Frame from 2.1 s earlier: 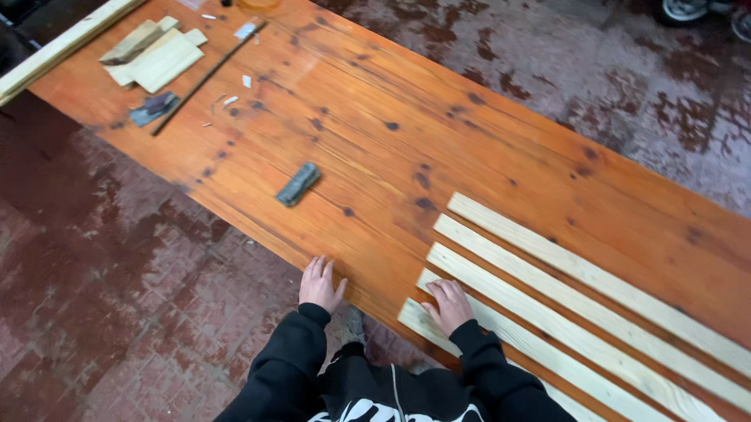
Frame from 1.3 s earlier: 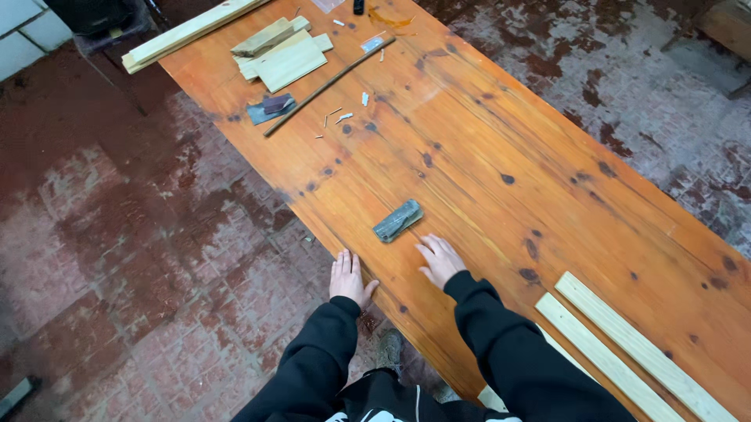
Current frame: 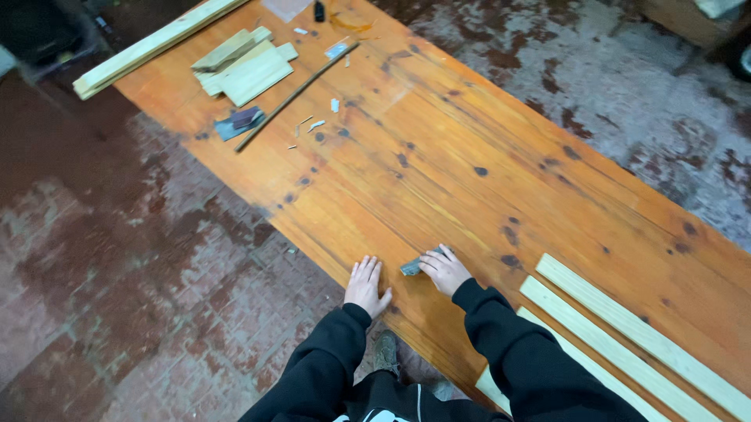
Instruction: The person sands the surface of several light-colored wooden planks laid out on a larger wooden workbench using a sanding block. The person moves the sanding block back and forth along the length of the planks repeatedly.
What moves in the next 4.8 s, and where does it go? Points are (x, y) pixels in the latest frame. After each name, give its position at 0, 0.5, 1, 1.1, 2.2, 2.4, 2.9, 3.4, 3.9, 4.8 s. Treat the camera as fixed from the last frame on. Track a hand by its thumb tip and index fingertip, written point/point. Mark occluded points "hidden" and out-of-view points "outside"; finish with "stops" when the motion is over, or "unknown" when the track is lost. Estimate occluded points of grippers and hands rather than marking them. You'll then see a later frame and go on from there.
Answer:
grey sanding block: (424, 263) (490, 318) (544, 418) outside (532, 416) (533, 415) (531, 420) (520, 418) (519, 405) (525, 417)
left hand: (391, 290)/(381, 262) (457, 342)/(451, 313) (496, 413)/(495, 386) (496, 415)/(496, 388) (477, 405)/(491, 385) (481, 398)/(492, 381) (483, 403)/(500, 379) (475, 401)/(500, 373) (480, 402)/(497, 371) (487, 414)/(504, 389)
right hand: (426, 271)/(419, 264) (496, 327)/(490, 317) outside/(541, 416) outside (505, 413)/(499, 399) (505, 406)/(502, 396) (504, 414)/(502, 397) (489, 416)/(487, 400) (488, 399)/(488, 382) (499, 418)/(495, 399)

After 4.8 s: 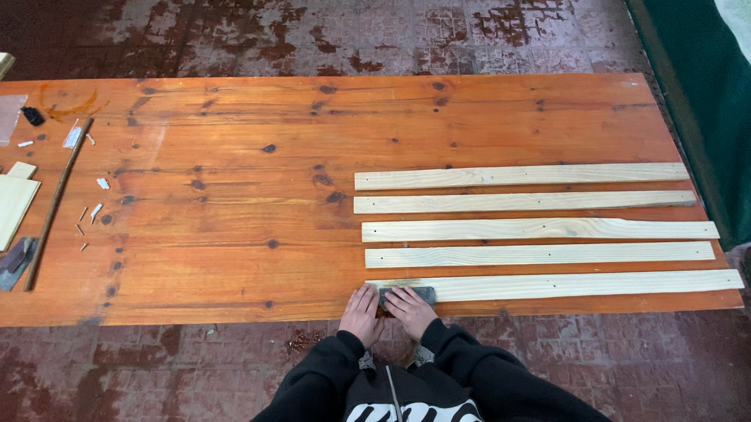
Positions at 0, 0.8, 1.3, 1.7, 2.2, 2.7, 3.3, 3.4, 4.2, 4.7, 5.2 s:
grey sanding block: (407, 297) (417, 298) (413, 292) (428, 293) (424, 298) (425, 290) (430, 291) (424, 292) (424, 293) (432, 292) (437, 294)
left hand: (382, 318)/(379, 290) (384, 319)/(383, 288) (386, 316)/(384, 288) (387, 317)/(385, 291) (391, 317)/(386, 291) (392, 316)/(388, 291) (398, 321)/(390, 290) stops
right hand: (395, 313)/(384, 303) (407, 314)/(394, 300) (400, 304)/(390, 291) (417, 306)/(406, 294) (415, 312)/(401, 300) (411, 299)/(400, 288) (415, 301)/(405, 289) (408, 303)/(399, 291) (410, 307)/(400, 296) (417, 302)/(408, 291) (422, 307)/(412, 297)

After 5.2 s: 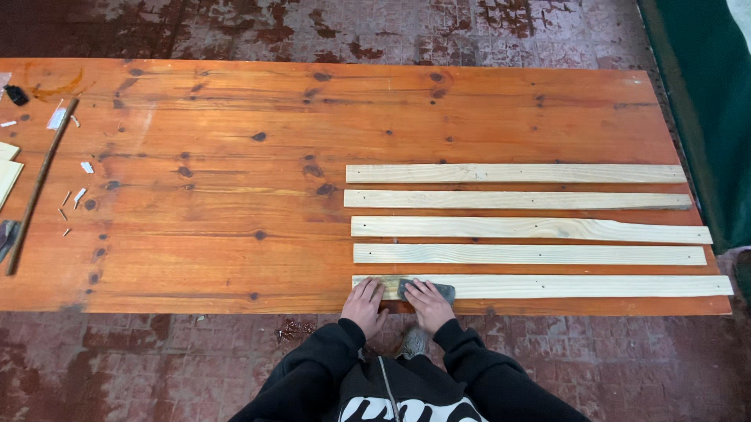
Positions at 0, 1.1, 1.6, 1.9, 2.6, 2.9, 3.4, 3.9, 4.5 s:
left hand: (388, 311)/(384, 286) (390, 313)/(386, 286) (390, 313)/(386, 286) (391, 312)/(387, 285) (393, 319)/(392, 284) (393, 319)/(392, 284) (395, 318)/(392, 285) (401, 313)/(396, 284) (404, 312)/(400, 284)

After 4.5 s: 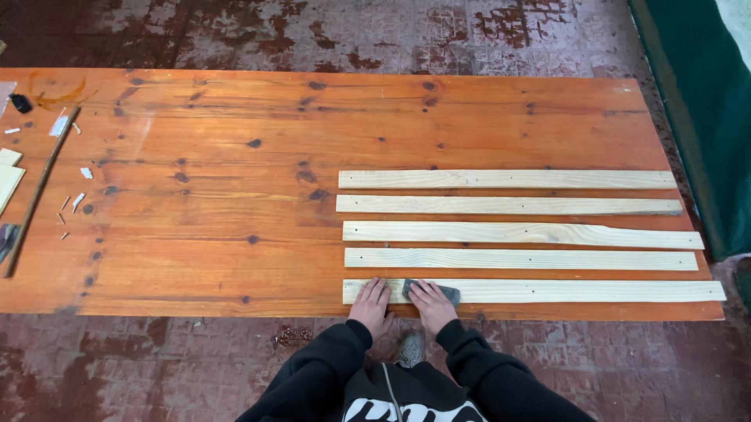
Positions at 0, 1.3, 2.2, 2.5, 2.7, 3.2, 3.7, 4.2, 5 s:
grey sanding block: (432, 293) (438, 304) (449, 297) (443, 292) (440, 299) (441, 293) (442, 300) (442, 293) (446, 293)
left hand: (394, 316)/(390, 288) (397, 312)/(394, 289) (411, 319)/(401, 289) (413, 322)/(403, 288) (411, 322)/(403, 288) (407, 325)/(403, 287) (418, 314)/(401, 285) (420, 306)/(411, 286) (426, 312)/(415, 292)
right hand: (414, 303)/(406, 292) (426, 318)/(413, 304) (437, 310)/(426, 298) (428, 304)/(418, 292) (425, 312)/(415, 301) (427, 299)/(419, 288) (429, 310)/(419, 299) (428, 304)/(419, 294) (431, 304)/(423, 294)

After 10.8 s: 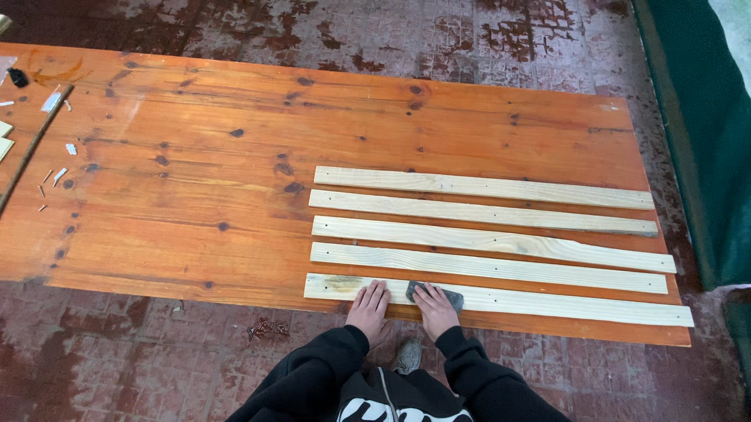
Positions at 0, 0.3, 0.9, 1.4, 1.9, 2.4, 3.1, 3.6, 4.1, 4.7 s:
grey sanding block: (434, 295) (427, 294) (438, 293) (445, 300) (441, 297) (450, 292) (454, 296) (460, 298) (453, 304) (462, 304)
left hand: (391, 325)/(389, 290) (393, 324)/(390, 290) (403, 319)/(399, 292) (407, 314)/(401, 291) (413, 315)/(408, 291) (416, 312)/(408, 293) (424, 314)/(407, 296) (421, 315)/(409, 284) (419, 315)/(407, 286) (429, 322)/(425, 293)
right hand: (420, 305)/(411, 293) (411, 302)/(403, 290) (425, 302)/(415, 289) (432, 309)/(423, 299) (428, 309)/(417, 297) (435, 302)/(426, 291) (438, 305)/(430, 293) (446, 308)/(436, 296) (436, 310)/(429, 298) (448, 313)/(438, 301)

